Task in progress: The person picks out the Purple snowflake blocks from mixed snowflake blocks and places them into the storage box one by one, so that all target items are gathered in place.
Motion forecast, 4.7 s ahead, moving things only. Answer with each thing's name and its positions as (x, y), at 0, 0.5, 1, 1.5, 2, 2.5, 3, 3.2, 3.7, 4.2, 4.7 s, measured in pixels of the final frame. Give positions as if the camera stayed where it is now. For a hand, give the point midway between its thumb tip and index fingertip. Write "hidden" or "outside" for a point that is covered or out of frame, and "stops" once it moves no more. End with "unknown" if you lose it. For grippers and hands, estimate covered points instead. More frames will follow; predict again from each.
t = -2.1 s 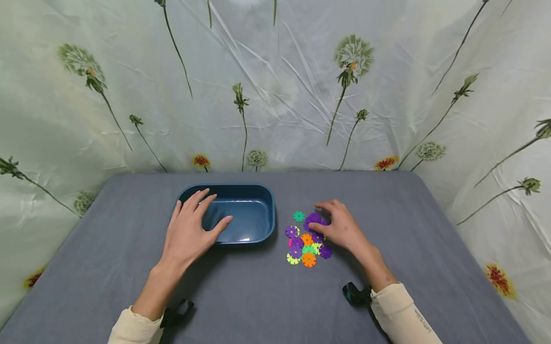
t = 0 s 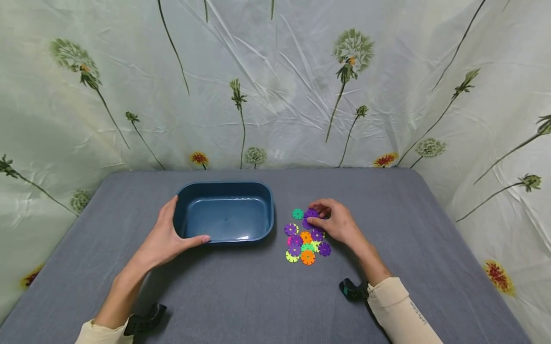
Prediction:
purple snowflake block: (311, 215) (310, 210) (301, 207) (292, 204) (286, 202) (278, 200) (270, 199) (267, 199) (264, 199) (260, 201) (257, 203)
right hand: (307, 215) (305, 212) (296, 209) (288, 207) (282, 204) (273, 202) (266, 202) (262, 202) (258, 202) (254, 203) (251, 205)

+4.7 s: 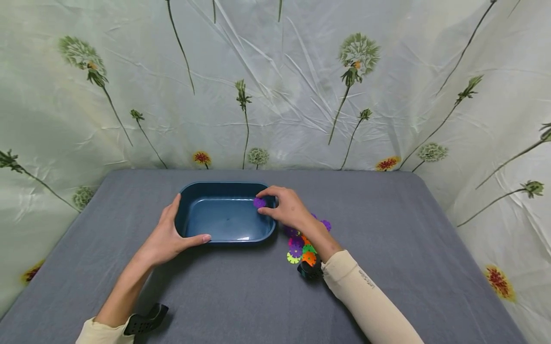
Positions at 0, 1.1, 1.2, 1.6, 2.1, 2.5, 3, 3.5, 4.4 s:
right hand: (254, 205) (250, 206) (250, 205) (250, 206) (258, 205) (263, 202) (271, 202) (281, 205) (296, 216)

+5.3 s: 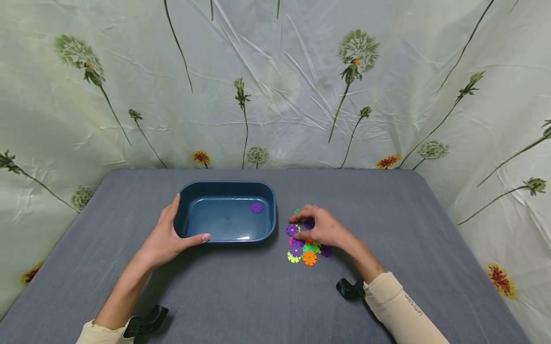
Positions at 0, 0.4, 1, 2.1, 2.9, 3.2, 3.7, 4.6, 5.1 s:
purple snowflake block: (292, 230) (291, 230) (292, 228) (291, 219) (285, 209) (281, 208) (273, 207) (259, 209) (255, 211)
right hand: (290, 231) (289, 232) (290, 231) (291, 218) (285, 208) (281, 205) (272, 204) (259, 208) (252, 210)

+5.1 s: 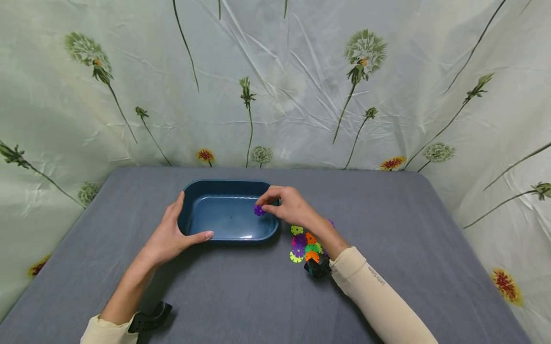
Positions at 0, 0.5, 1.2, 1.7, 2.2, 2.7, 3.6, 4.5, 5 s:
purple snowflake block: (259, 210) (259, 213) (260, 219) stops
right hand: (256, 209) (255, 211) (255, 213) (254, 210) (263, 205) (274, 204) (292, 208) (306, 214) (311, 218)

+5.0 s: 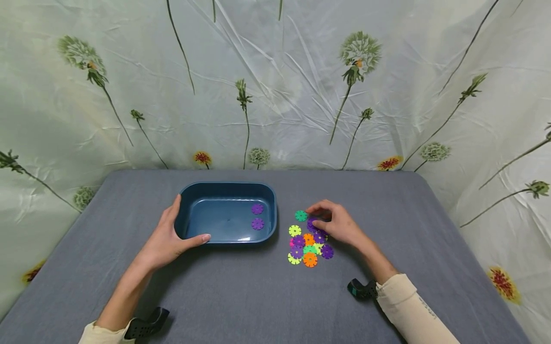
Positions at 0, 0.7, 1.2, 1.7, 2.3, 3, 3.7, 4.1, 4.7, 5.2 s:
purple snowflake block: (313, 222) (313, 222) (312, 221) (307, 216) (298, 216) (289, 210) (281, 204) (275, 204) (267, 206) (259, 211)
right hand: (308, 219) (308, 221) (309, 218) (304, 215) (297, 216) (289, 211) (280, 204) (274, 204) (265, 205) (258, 210)

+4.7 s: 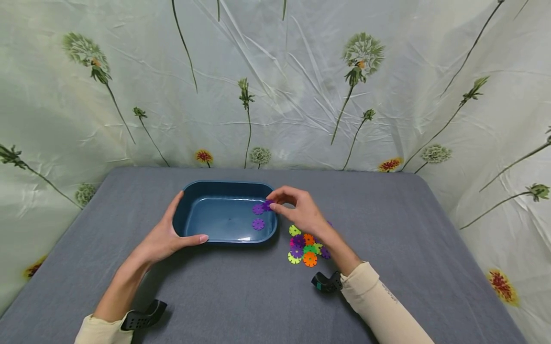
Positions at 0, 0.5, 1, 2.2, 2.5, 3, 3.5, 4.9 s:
purple snowflake block: (268, 205) (260, 210) (256, 217) (250, 236) stops
right hand: (266, 204) (259, 209) (253, 216) (249, 225) (250, 219) (262, 211) (272, 206) (302, 212)

